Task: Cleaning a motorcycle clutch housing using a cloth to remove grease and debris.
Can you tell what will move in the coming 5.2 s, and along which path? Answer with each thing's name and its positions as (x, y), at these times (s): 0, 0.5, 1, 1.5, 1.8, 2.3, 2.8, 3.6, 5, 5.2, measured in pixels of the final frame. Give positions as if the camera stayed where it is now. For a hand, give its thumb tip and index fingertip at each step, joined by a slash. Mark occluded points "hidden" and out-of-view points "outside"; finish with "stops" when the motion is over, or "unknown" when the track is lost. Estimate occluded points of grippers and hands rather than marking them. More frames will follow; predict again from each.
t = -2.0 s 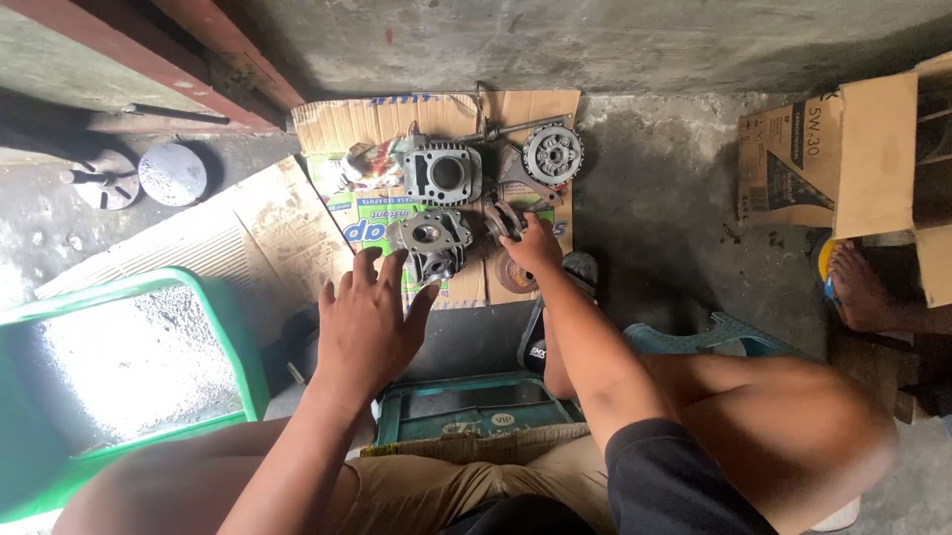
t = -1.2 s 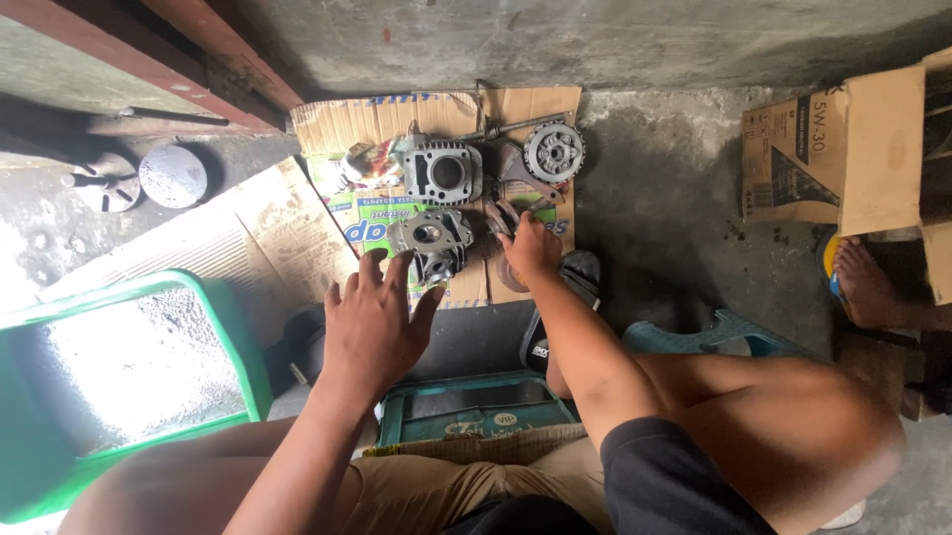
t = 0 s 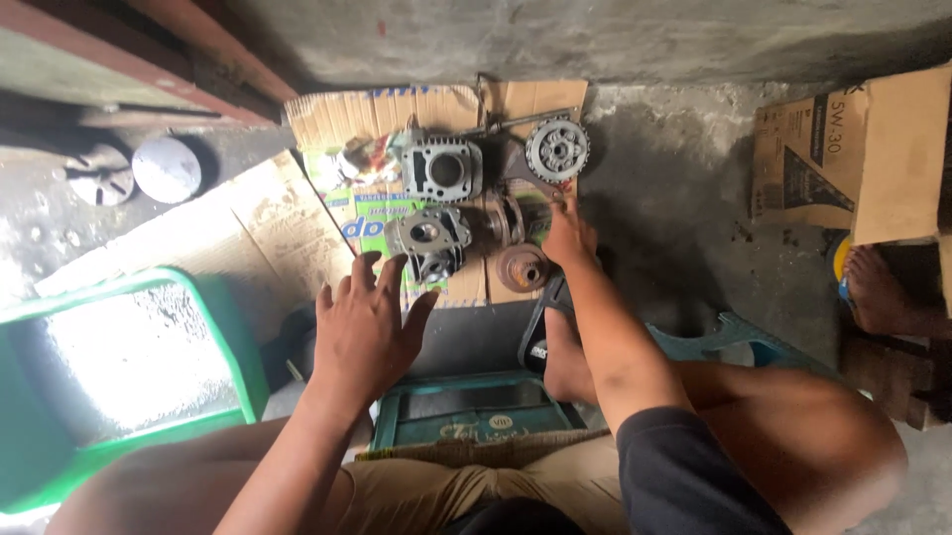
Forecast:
metal crankshaft with connecting rod: (506, 220) (506, 220) (495, 232) (488, 255) (485, 265) (483, 276) (484, 281) (505, 248) (514, 242) (514, 242)
left hand: (432, 296)/(398, 262) (441, 290)/(412, 258) (438, 288)/(413, 251) (446, 266)/(419, 235) (434, 267)/(406, 233) (436, 267)/(409, 233) (449, 276)/(420, 239) (444, 261)/(419, 227) (481, 275)/(506, 227) (477, 272)/(508, 230)
right hand: (552, 234)/(554, 208) (557, 238)/(559, 207) (560, 229)/(560, 221) (536, 244)/(553, 253) (534, 253)/(554, 270) (530, 250)/(553, 276) (532, 251)/(558, 277) (519, 228)/(538, 233) (513, 239)/(512, 227) (515, 247)/(513, 227)

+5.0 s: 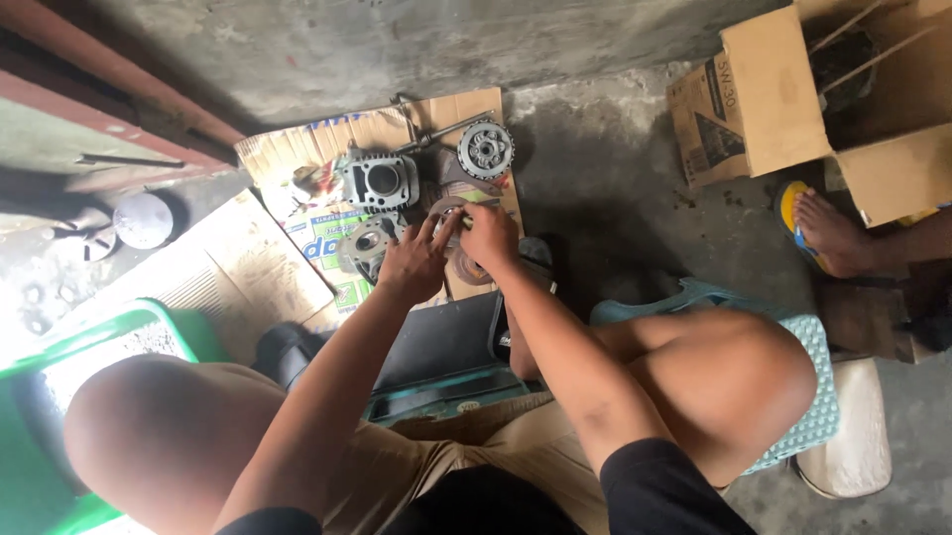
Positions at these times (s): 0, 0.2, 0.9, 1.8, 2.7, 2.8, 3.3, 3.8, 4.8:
small dirty yellowish cloth: (466, 221) (471, 221) (468, 220) (451, 203) (454, 213) (453, 213) (452, 208) (455, 209) (444, 212)
left hand: (439, 262)/(452, 214) (435, 260)/(455, 216) (452, 271)/(470, 232) (430, 255)/(445, 204) (438, 265)/(455, 223) (438, 266)/(452, 220) (437, 264)/(453, 216) (431, 262)/(451, 218) (441, 272)/(450, 227)
right hand: (464, 225)/(462, 215) (468, 232)/(465, 215) (478, 213)/(472, 210) (453, 228)/(456, 197) (467, 224)/(458, 209) (468, 222)/(459, 206) (468, 222)/(456, 197) (463, 227)/(458, 197) (457, 214)/(456, 206)

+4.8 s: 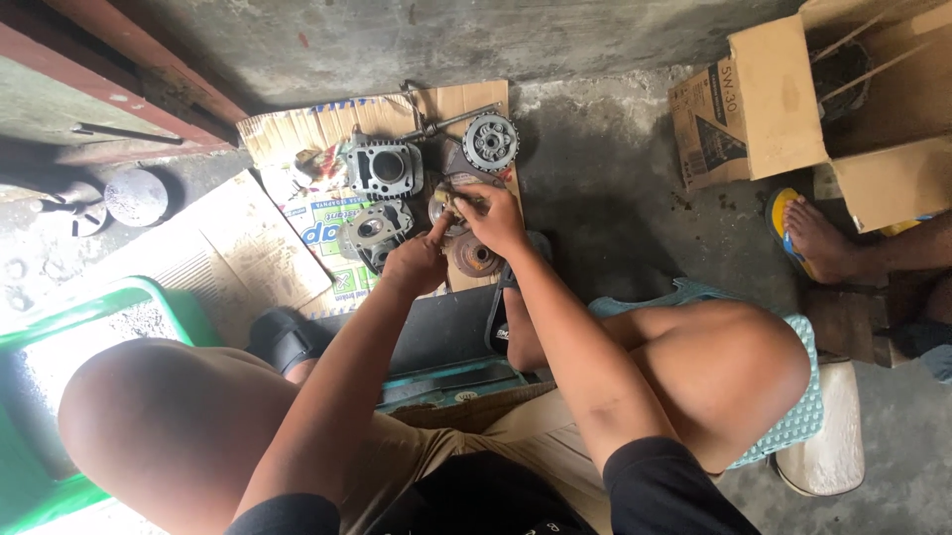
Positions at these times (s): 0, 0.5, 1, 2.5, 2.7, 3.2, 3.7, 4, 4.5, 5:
small dirty yellowish cloth: (445, 198) (447, 191) (452, 194) (459, 195) (466, 203) (464, 204) hidden hidden hidden hidden
left hand: (438, 259)/(448, 214) (451, 266)/(447, 211) (453, 264)/(454, 215) (467, 228)/(457, 199) (467, 221)/(459, 200) (455, 220)/(457, 204) (453, 214)/(455, 215) (462, 221)/(469, 219) stops
right hand: (458, 201)/(457, 192) (459, 191)/(457, 196) (454, 202)/(456, 201) (468, 198)/(464, 199) (479, 210)/(473, 193) (470, 211)/(454, 199) (458, 226)/(453, 219) (469, 222)/(460, 200) (465, 220)/(460, 209) (460, 226)/(458, 204)

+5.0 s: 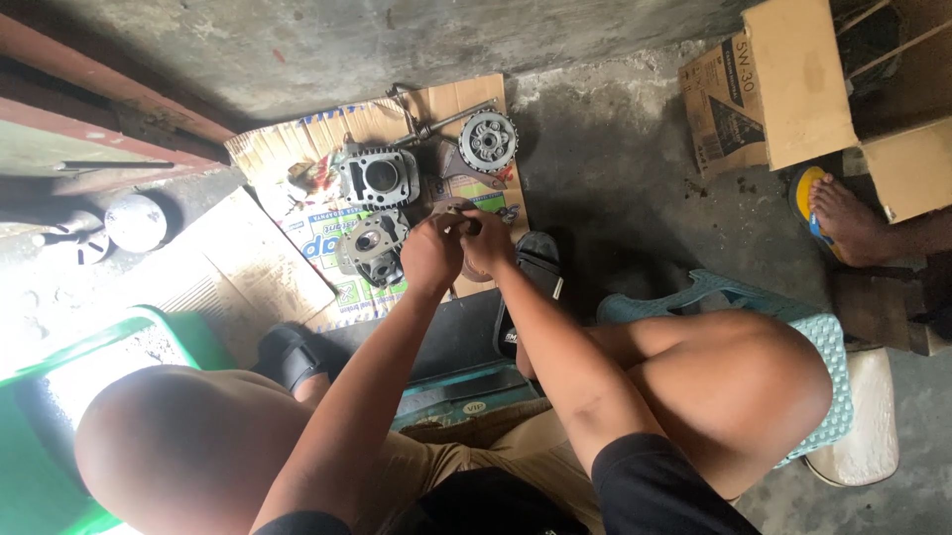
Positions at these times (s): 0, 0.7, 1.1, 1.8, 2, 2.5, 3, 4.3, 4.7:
left hand: (459, 230)/(466, 224) (450, 229)/(452, 222) (450, 229)/(451, 221) (455, 234)/(450, 228) (457, 233)/(450, 227) (466, 235)/(459, 233) (457, 232)/(445, 224) (431, 186)/(460, 207) (428, 195)/(450, 210)
right hand: (463, 231)/(459, 209) (449, 227)/(446, 214) (452, 224)/(452, 223) (455, 231)/(456, 232) (459, 238)/(461, 219) (469, 233)/(458, 223) (459, 226)/(450, 225) (462, 222)/(469, 238) (461, 228)/(465, 228)

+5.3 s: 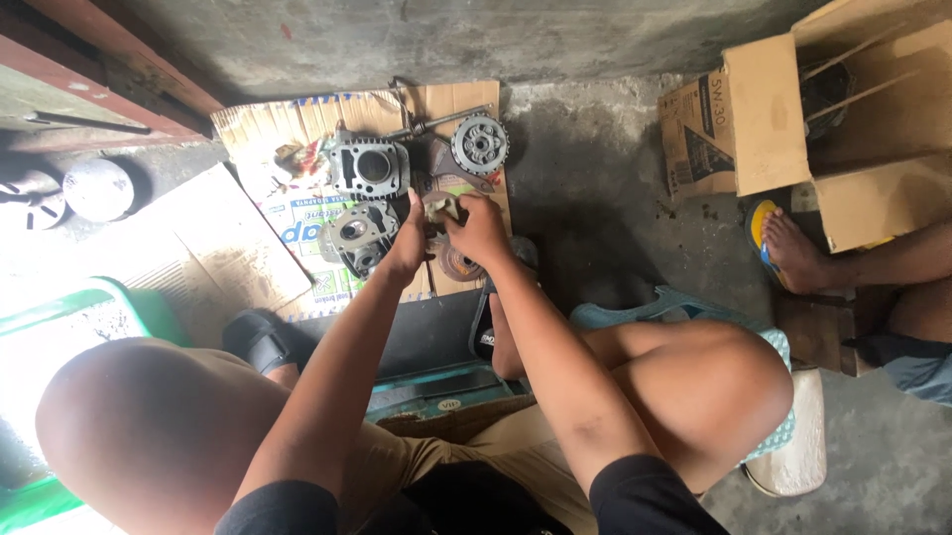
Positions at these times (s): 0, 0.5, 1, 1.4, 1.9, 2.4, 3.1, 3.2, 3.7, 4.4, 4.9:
metal crankshaft with connecting rod: (439, 214) (447, 222) (469, 228) (458, 222) (436, 223) (429, 220) (425, 220) (426, 219) (433, 219) (452, 219) (452, 220)
small dirty yellowish cloth: (442, 208) hidden hidden hidden hidden (435, 201) (455, 211) (451, 207) (439, 222) (485, 248) (466, 249)
left hand: (414, 183)/(441, 201) (403, 183)/(421, 200) (392, 197)/(400, 214) (415, 213)/(408, 217) (428, 242)/(438, 219) (429, 229)/(440, 208) (414, 204)/(414, 205) (414, 204)/(414, 207) (441, 221)/(427, 218) (466, 228)/(469, 222) (470, 227)/(467, 223)
right hand: (441, 213)/(453, 218) (470, 226)/(471, 224) (483, 235)/(510, 240) (468, 208)/(491, 225) (442, 210)/(447, 217) (431, 197)/(442, 214) (445, 220)/(463, 192) (444, 216)/(460, 199) (453, 224)/(438, 224) (499, 246)/(496, 241) (475, 239)/(470, 236)

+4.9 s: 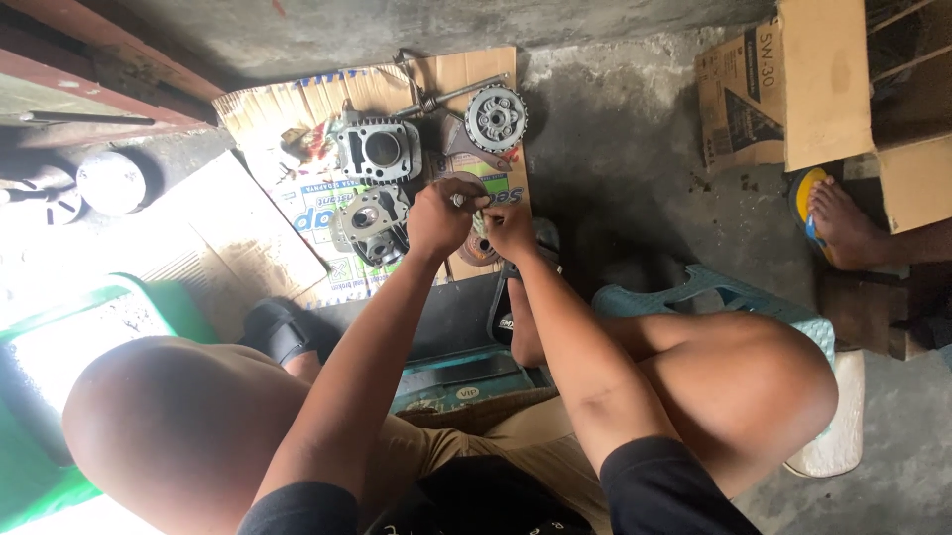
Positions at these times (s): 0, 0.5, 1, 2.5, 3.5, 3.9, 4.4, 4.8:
metal crankshaft with connecting rod: (464, 195) (448, 195) (449, 193) (439, 187) (436, 187) (460, 202) (481, 204) (484, 201)
small dirty yellowish cloth: (480, 223) (500, 246) (471, 239) hidden hidden (520, 212) (520, 202) (512, 202)
left hand: (483, 202)/(481, 198) (445, 189)/(441, 182) (446, 187)/(441, 184) (427, 174)/(417, 173) (415, 182)/(409, 177) (425, 193)/(414, 196) (435, 232)/(427, 236) (446, 242)/(429, 237)
right hand: (490, 212)/(484, 210) (509, 230)/(501, 229) (463, 225)/(469, 234) (452, 237)/(467, 245) (471, 222)/(479, 224) (508, 213)/(518, 227) (520, 203)/(529, 209) (510, 200)/(521, 203)

